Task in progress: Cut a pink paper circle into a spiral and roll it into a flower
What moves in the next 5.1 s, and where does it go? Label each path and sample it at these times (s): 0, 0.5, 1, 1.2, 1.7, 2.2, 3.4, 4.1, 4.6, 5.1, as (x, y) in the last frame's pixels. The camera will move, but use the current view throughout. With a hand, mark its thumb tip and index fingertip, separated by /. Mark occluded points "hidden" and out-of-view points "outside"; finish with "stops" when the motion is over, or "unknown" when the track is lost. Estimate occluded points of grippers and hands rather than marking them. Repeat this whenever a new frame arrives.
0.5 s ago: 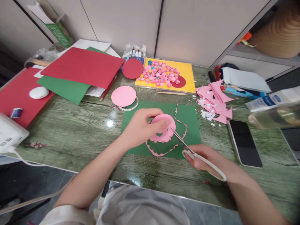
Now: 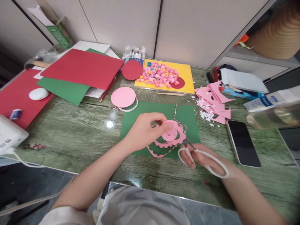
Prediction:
pink paper circle with scalloped spiral: (171, 133) (174, 135) (174, 135) (173, 135) (169, 131) (165, 129) (163, 129) (163, 130) (171, 134) (174, 137)
left hand: (175, 125)/(167, 133) (174, 128)/(168, 134) (175, 128)/(167, 134) (174, 126)/(167, 133) (171, 122)/(165, 129) (168, 119)/(164, 127) (167, 122)/(163, 130) (166, 123)/(164, 130) (173, 126)/(167, 132) (176, 128)/(170, 136)
right hand: (197, 154)/(195, 166) (195, 152)/(192, 165) (193, 151)/(194, 164) (193, 153)/(194, 165) (194, 154)/(196, 164) (194, 158)/(196, 163) (187, 160)/(197, 162) (187, 161)/(197, 162) (195, 156)/(196, 162) (195, 154)/(193, 164)

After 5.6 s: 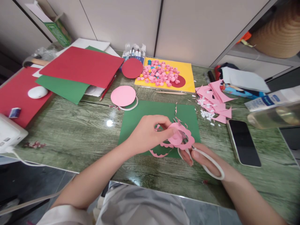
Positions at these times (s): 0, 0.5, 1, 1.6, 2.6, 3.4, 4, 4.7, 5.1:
pink paper circle with scalloped spiral: (177, 136) (176, 136) (170, 132) (165, 128) (162, 127) (166, 130) (173, 135) (176, 137) (177, 137)
left hand: (175, 131)/(171, 136) (176, 130)/(171, 135) (172, 124)/(168, 131) (168, 121)/(166, 127) (168, 122)/(165, 127) (170, 123)/(167, 127) (178, 127)/(172, 134) (179, 128)/(172, 134) (179, 129)/(172, 135)
right hand: (193, 151)/(194, 162) (194, 153)/(194, 163) (193, 153)/(195, 162) (192, 157)/(195, 162) (187, 162)/(198, 162) (195, 158)/(196, 162) (197, 153)/(191, 168) (196, 154)/(188, 166) (193, 152)/(189, 164)

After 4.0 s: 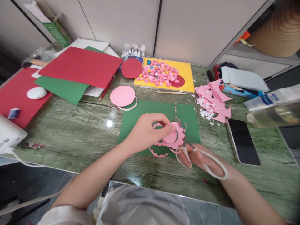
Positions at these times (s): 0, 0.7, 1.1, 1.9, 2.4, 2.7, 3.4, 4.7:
pink paper circle with scalloped spiral: (172, 135) (175, 136) (177, 136) (176, 136) (175, 135) (175, 133) (169, 129) (162, 124)
left hand: (177, 127)/(171, 133) (178, 128)/(171, 133) (178, 129)/(171, 135) (175, 128)/(171, 134) (174, 127)/(172, 132) (173, 127)/(171, 130) (168, 123)/(168, 125) (164, 121)/(164, 124)
right hand: (196, 153)/(191, 167) (195, 153)/(188, 166) (192, 152)/(189, 163) (190, 153)/(190, 162) (188, 152)/(190, 160) (190, 151)/(192, 160) (190, 153)/(193, 160) (186, 158)/(196, 161)

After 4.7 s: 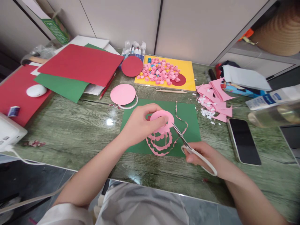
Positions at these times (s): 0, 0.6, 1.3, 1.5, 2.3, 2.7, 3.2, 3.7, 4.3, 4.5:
pink paper circle with scalloped spiral: (163, 122) (164, 126) (163, 127) (165, 127) (175, 133) (175, 133) (173, 131) (169, 129) (167, 126) (166, 125)
left hand: (165, 120)/(165, 123) (165, 123)/(169, 125) (164, 123)/(168, 125) (166, 124)/(169, 125) (174, 128)/(170, 132) (174, 129)/(171, 133) (176, 126)/(170, 130) (170, 123)/(168, 128) (168, 122)/(167, 126) (168, 119)/(167, 124)
right hand: (187, 157)/(196, 161) (189, 158)/(197, 161) (187, 157)/(197, 160) (191, 156)/(195, 161) (192, 150)/(190, 162) (191, 149)/(189, 160) (191, 151)/(191, 162) (191, 152)/(191, 161) (189, 155)/(192, 162) (190, 156)/(192, 162)

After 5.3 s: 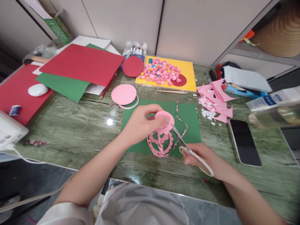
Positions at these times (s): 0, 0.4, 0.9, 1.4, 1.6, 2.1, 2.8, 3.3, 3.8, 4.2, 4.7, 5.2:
pink paper circle with scalloped spiral: (165, 123) (166, 124) (168, 128) (173, 130) (174, 130) (175, 130) (172, 128) (168, 125) stops
left hand: (165, 120)/(167, 122) (168, 121)/(168, 124) (171, 123)/(168, 127) (174, 125)/(171, 130) (174, 126)/(170, 131) (175, 126)/(171, 131) (172, 122)/(170, 127) (170, 120)/(168, 125) (166, 120)/(167, 123) (168, 120)/(167, 124) (167, 121)/(168, 125) (171, 116)/(166, 124)
right hand: (184, 159)/(193, 161) (190, 158)/(193, 163) (191, 155)/(192, 163) (195, 151)/(191, 163) (194, 151)/(192, 164) (192, 150)/(192, 163) (192, 152)/(193, 163) (190, 155)/(193, 163) (187, 157)/(192, 161) stops

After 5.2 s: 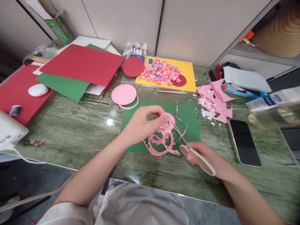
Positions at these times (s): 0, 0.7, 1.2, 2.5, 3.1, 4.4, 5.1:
pink paper circle with scalloped spiral: (166, 124) (174, 130) (176, 131) (172, 127) (169, 126) (164, 127) (164, 127)
left hand: (171, 116)/(167, 124) (175, 123)/(172, 131) (175, 126)/(173, 132) (173, 121)/(170, 127) (172, 118)/(168, 125) (171, 120)/(168, 128) (170, 120)/(167, 127)
right hand: (187, 155)/(193, 160) (195, 151)/(191, 164) (193, 149)/(189, 162) (191, 152)/(191, 163) (190, 155)/(192, 163) (185, 158)/(192, 163) (186, 155)/(194, 160)

